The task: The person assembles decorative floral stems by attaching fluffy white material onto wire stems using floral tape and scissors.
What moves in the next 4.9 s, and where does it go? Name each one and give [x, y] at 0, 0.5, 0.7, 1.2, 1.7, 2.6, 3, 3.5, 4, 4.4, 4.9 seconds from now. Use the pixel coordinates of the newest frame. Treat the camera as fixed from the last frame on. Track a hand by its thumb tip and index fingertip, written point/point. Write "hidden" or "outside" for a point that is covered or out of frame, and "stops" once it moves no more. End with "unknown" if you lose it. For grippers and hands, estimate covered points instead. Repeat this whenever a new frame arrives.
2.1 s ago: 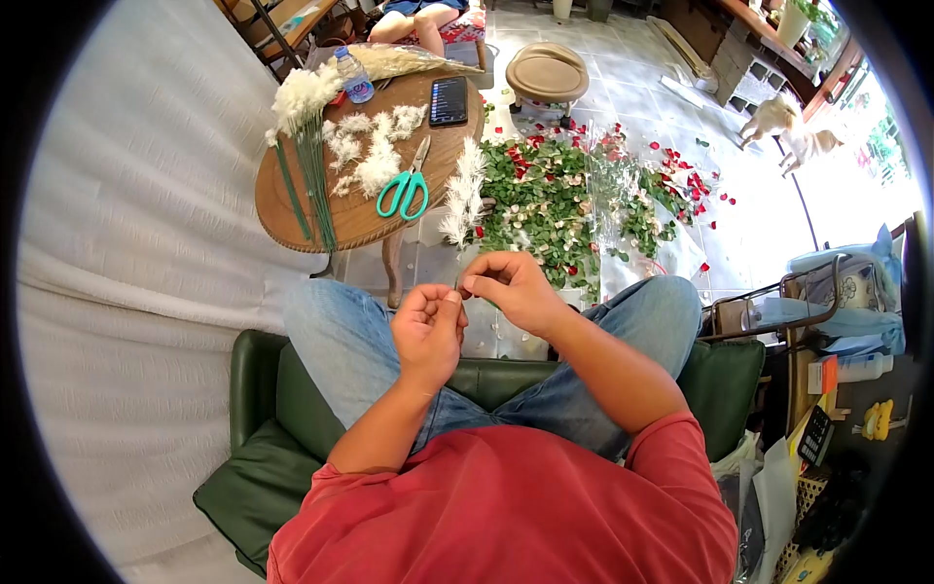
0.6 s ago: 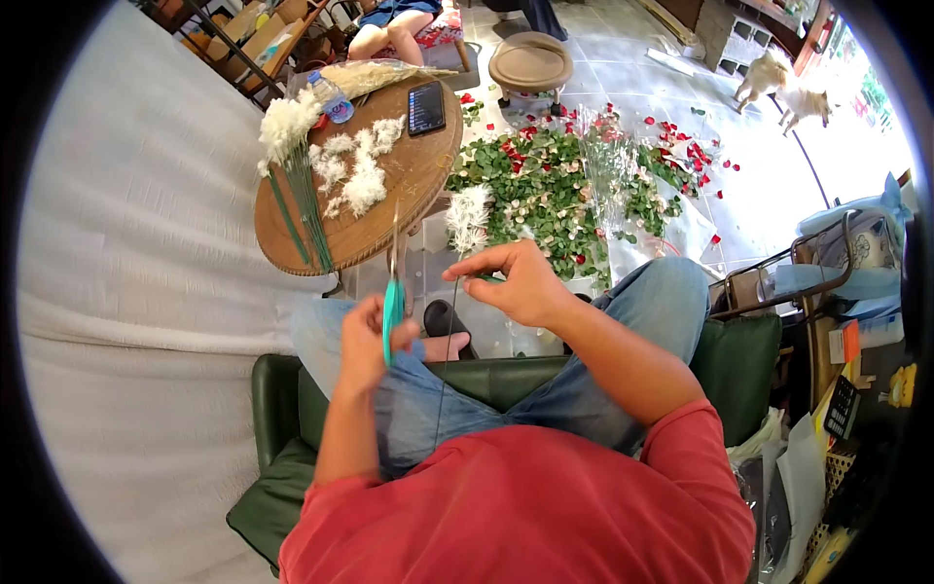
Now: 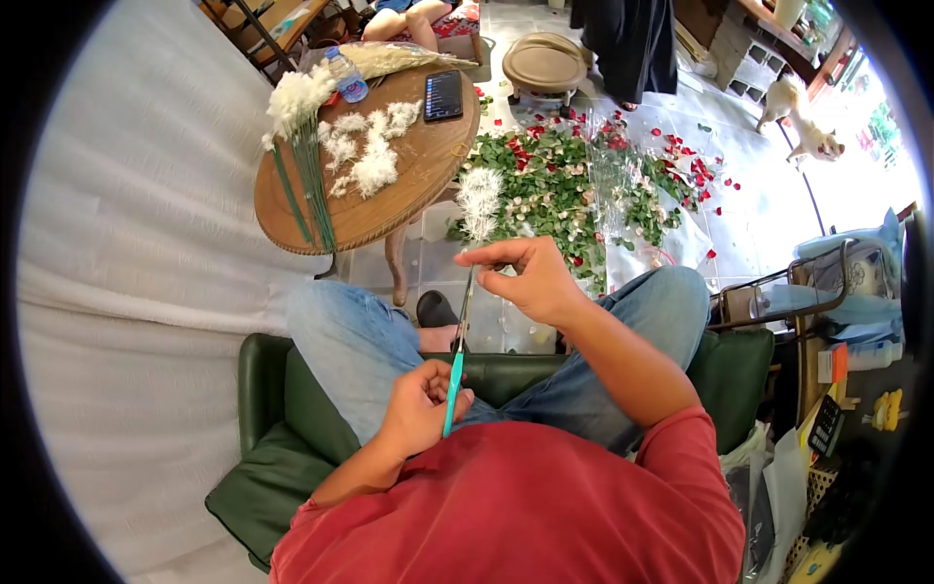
teal-handled scissors: [457, 368] [456, 370] [393, 292] [406, 185] stops
white plume on wire stem: [479, 204] [485, 201] [485, 204] [509, 199] [425, 163] hidden hidden hidden hidden hidden hidden
green floral tape roll: hidden hidden hidden hidden hidden hidden [484, 261] [476, 279] [497, 258] [490, 264] [483, 269]
small white fluffy sprig: [340, 147] [340, 147] [340, 147] [340, 147] [340, 147] [340, 147] [340, 147] [340, 147] [340, 147] [335, 150] [375, 56]
left hand: [470, 394]/[461, 385] [468, 388]/[459, 382] [400, 315]/[386, 308] [437, 237]/[429, 235] [399, 321]/[403, 318] [400, 182]/[400, 177] [474, 254]/[476, 255] [459, 248]/[452, 238] [335, 180]/[329, 170] [319, 167]/[313, 165] [359, 74]/[348, 75]
right hand: [484, 275]/[464, 259] [486, 275]/[466, 253] [485, 274]/[465, 253] [490, 261]/[485, 254] [479, 265]/[482, 259] [490, 243]/[491, 235] [474, 242]/[477, 236] [462, 250]/[462, 245] [477, 257]/[479, 262] [470, 265]/[475, 265] [467, 269]/[470, 266]

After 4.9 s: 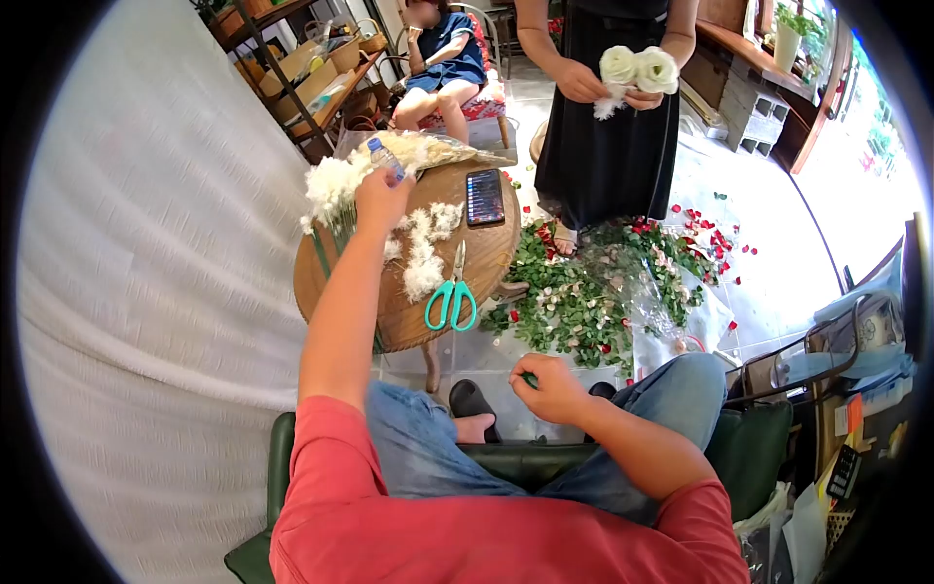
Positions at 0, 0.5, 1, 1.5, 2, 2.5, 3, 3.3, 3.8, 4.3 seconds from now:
green floral tape roll: [530, 380] [530, 386] [521, 388] [522, 385] [521, 392] [519, 399] [520, 396] [457, 361] hidden hidden
long fluffy white plume: [422, 263] [422, 263] [422, 263] [422, 263] [425, 255] [393, 230] [379, 223] [303, 227] [295, 228] [333, 241]
small white fluffy sprig: [419, 155] [443, 178] [443, 178] hidden hidden hidden hidden hidden hidden hidden
small white fluffy tuft: [392, 221] [392, 221] [389, 226] [398, 143] [423, 182] hidden hidden hidden hidden hidden
short white fluffy clump: hidden hidden hidden hidden hidden [396, 273] [397, 321] [397, 321] [394, 295] [449, 244]
left hand: [406, 177]/[394, 175] [386, 273]/[389, 266] [369, 250]/[373, 248] [387, 158]/[392, 162] [414, 273]/[397, 273] [376, 275]/[378, 276] [350, 276]/[349, 270] [313, 294]/[312, 283] [309, 295]/[307, 287] [353, 300]/[353, 290]
right hand: [515, 381]/[517, 377] [517, 387]/[519, 383] [510, 392]/[511, 388] [513, 387]/[514, 383] [513, 394]/[515, 389] [510, 400]/[512, 396] [509, 396]/[511, 392] [448, 362]/[451, 357] [403, 316]/[404, 310] [432, 298]/[436, 299]

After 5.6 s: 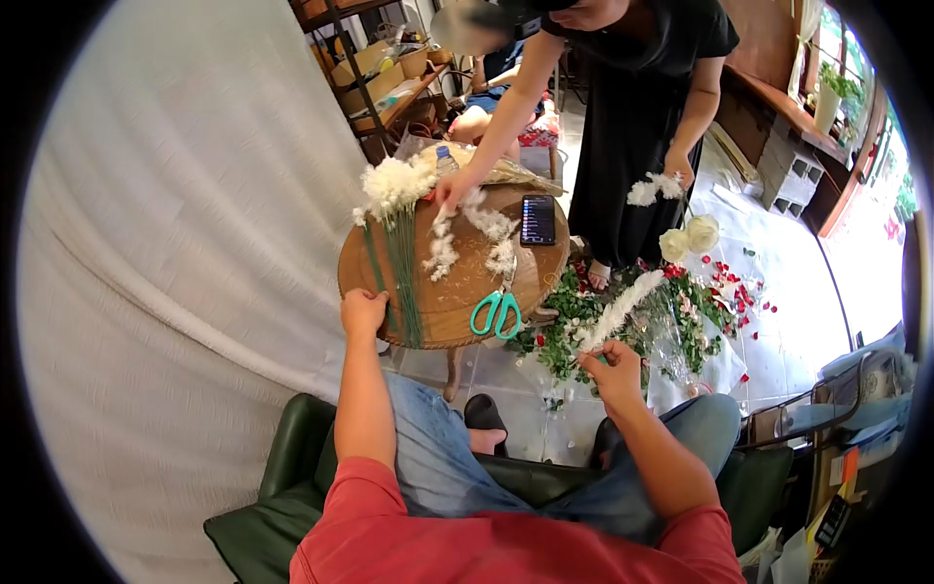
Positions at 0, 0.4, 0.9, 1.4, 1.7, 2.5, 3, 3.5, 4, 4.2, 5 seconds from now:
green floral tape roll: [609, 359] [605, 358] [606, 354] [681, 332] [656, 339] [648, 356] [644, 358] [638, 360] [615, 365] [602, 373] hidden
long fluffy white plume: [622, 308] [622, 305] [621, 298] [720, 282] [685, 279] [675, 294] [672, 292] [664, 301] [629, 301] [613, 308] [598, 308]
thin green wire stem: hidden hidden [395, 201] [591, 398] [574, 414] [580, 426] [579, 423] [593, 367] [576, 376] [570, 377] [559, 369]
left hand: [379, 294]/[367, 298] [372, 293]/[367, 304] [412, 288]/[408, 283] [570, 426]/[567, 427] [584, 387]/[592, 370] outside/[799, 574] outside [598, 380]/[596, 367] [573, 390]/[579, 386] [570, 383]/[574, 380] [561, 374]/[560, 374]
right hand: [581, 356]/[592, 357] [583, 358]/[591, 358] [583, 355]/[591, 353] [681, 310]/[689, 306] [649, 318]/[656, 313] [634, 339]/[642, 334] [636, 341]/[644, 336] [626, 346]/[631, 335] [595, 355]/[605, 350] [585, 365]/[594, 359] [573, 371]/[571, 368]

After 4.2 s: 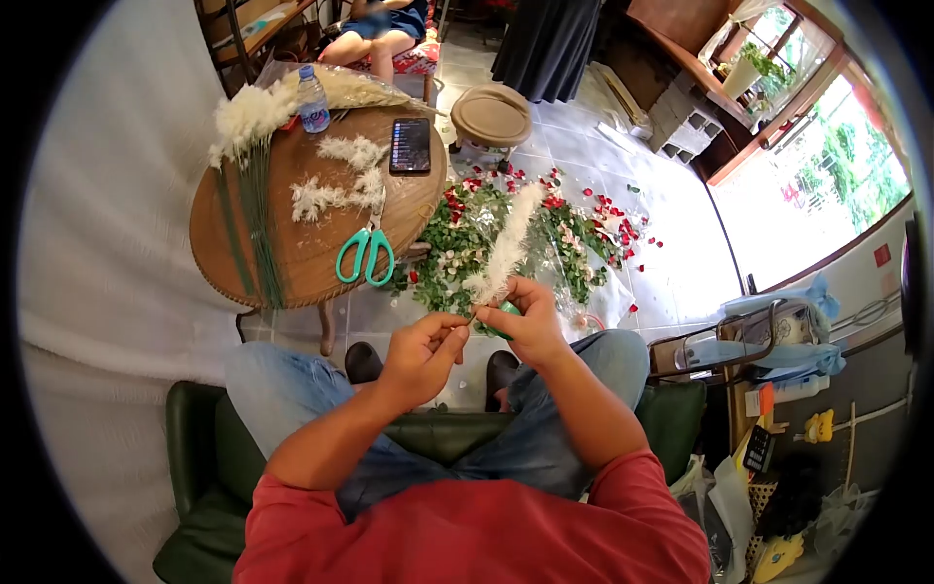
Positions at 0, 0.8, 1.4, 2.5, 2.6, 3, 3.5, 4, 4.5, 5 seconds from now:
green floral tape roll: [502, 320] hidden hidden hidden hidden hidden [470, 333] [466, 325] [468, 318] [467, 318]
long fluffy white plume: [509, 244] [491, 244] [498, 259] [518, 249] [505, 239] [504, 257] [530, 264] [511, 245] [515, 248] [548, 238]
right hand: [480, 312]/[490, 304] [467, 320]/[463, 317] [461, 320]/[460, 321] [465, 314]/[460, 308] [465, 311]/[460, 307] [467, 314]/[460, 313] [462, 316]/[448, 312] [460, 311]/[445, 309] [475, 301]/[449, 298] [473, 306]/[454, 302]

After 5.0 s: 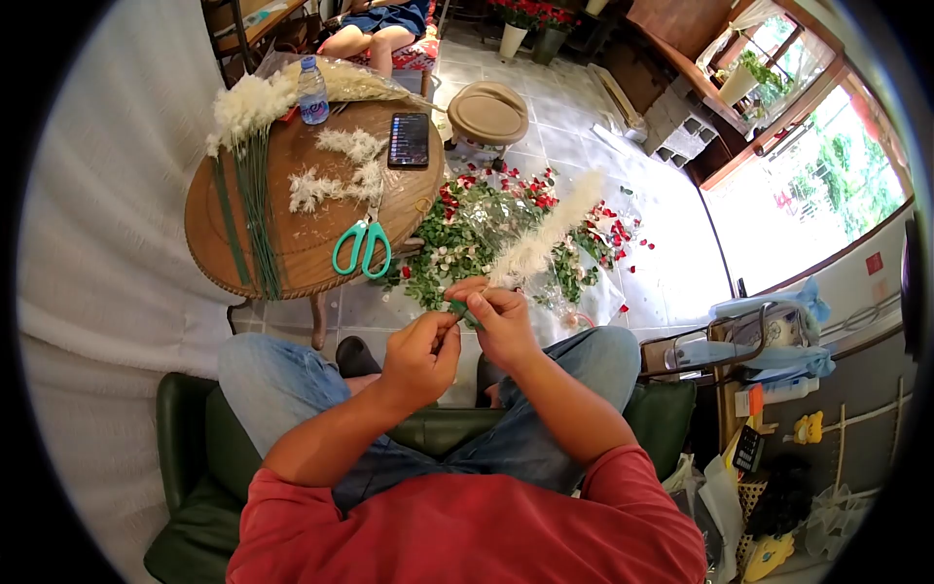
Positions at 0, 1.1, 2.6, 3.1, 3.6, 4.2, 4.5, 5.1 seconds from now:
green floral tape roll: [464, 311] [457, 324] [475, 302] [465, 302] [464, 295] [471, 298] [488, 294] [474, 294]
long fluffy white plume: [546, 234] [487, 218] [534, 198] [494, 195] [510, 203] [516, 235] [496, 248] [503, 212]
thin green wire stem: hidden [438, 378] [461, 323] [460, 317] [458, 311] [441, 308] [447, 304] [452, 302]
left hand: [456, 328]/[455, 323] [450, 289]/[454, 271] [466, 332]/[462, 334] [464, 336]/[470, 339] [451, 320]/[452, 319] [446, 312]/[444, 311] [445, 314]/[448, 319] [453, 307]/[450, 303]
right hand: [470, 299]/[451, 295] [464, 303]/[444, 316] [496, 290]/[481, 286] [480, 296]/[462, 287] [470, 297]/[456, 272] [464, 292]/[463, 282] [469, 295]/[468, 278] [461, 287]/[453, 278]

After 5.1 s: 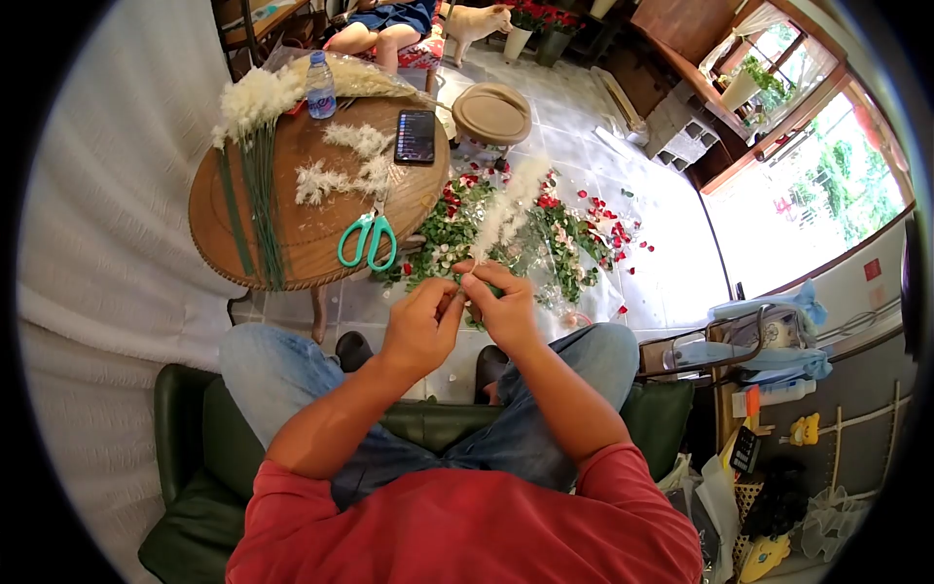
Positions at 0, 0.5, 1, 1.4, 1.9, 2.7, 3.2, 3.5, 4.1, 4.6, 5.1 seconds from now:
teal-handled scissors: [371, 231] [371, 231] [371, 231] [371, 231] [382, 231] [447, 430] [449, 415] [385, 366] [379, 237] stops
green floral tape roll: [479, 288] [464, 276] [459, 283] [468, 303] [487, 303] [510, 316] [506, 319] [503, 319] [498, 316] stops
long fluffy white plume: [509, 207] [481, 199] [479, 206] [493, 196] [517, 237] [534, 265] [535, 259] [533, 258] [523, 259] [521, 264] [518, 266]
thin green wire stem: [457, 295] [417, 379] [411, 387] [451, 300] [408, 402] [460, 386] [459, 384] [447, 409] [434, 408] [429, 417] [430, 416]
left hand: [458, 300]/[456, 295] [453, 295]/[462, 311] [457, 298]/[455, 300] [453, 294]/[461, 311] [392, 236]/[373, 225] [468, 457]/[459, 438] [459, 446]/[453, 430] [393, 386]/[382, 372] outside outside outside
right hand: [466, 280]/[458, 271] [464, 274]/[457, 266] [468, 286]/[456, 273] [462, 293]/[449, 280] [476, 301]/[467, 303] [496, 328]/[478, 313] [493, 330]/[480, 317] [491, 327]/[477, 314] [482, 324]/[468, 312] stops

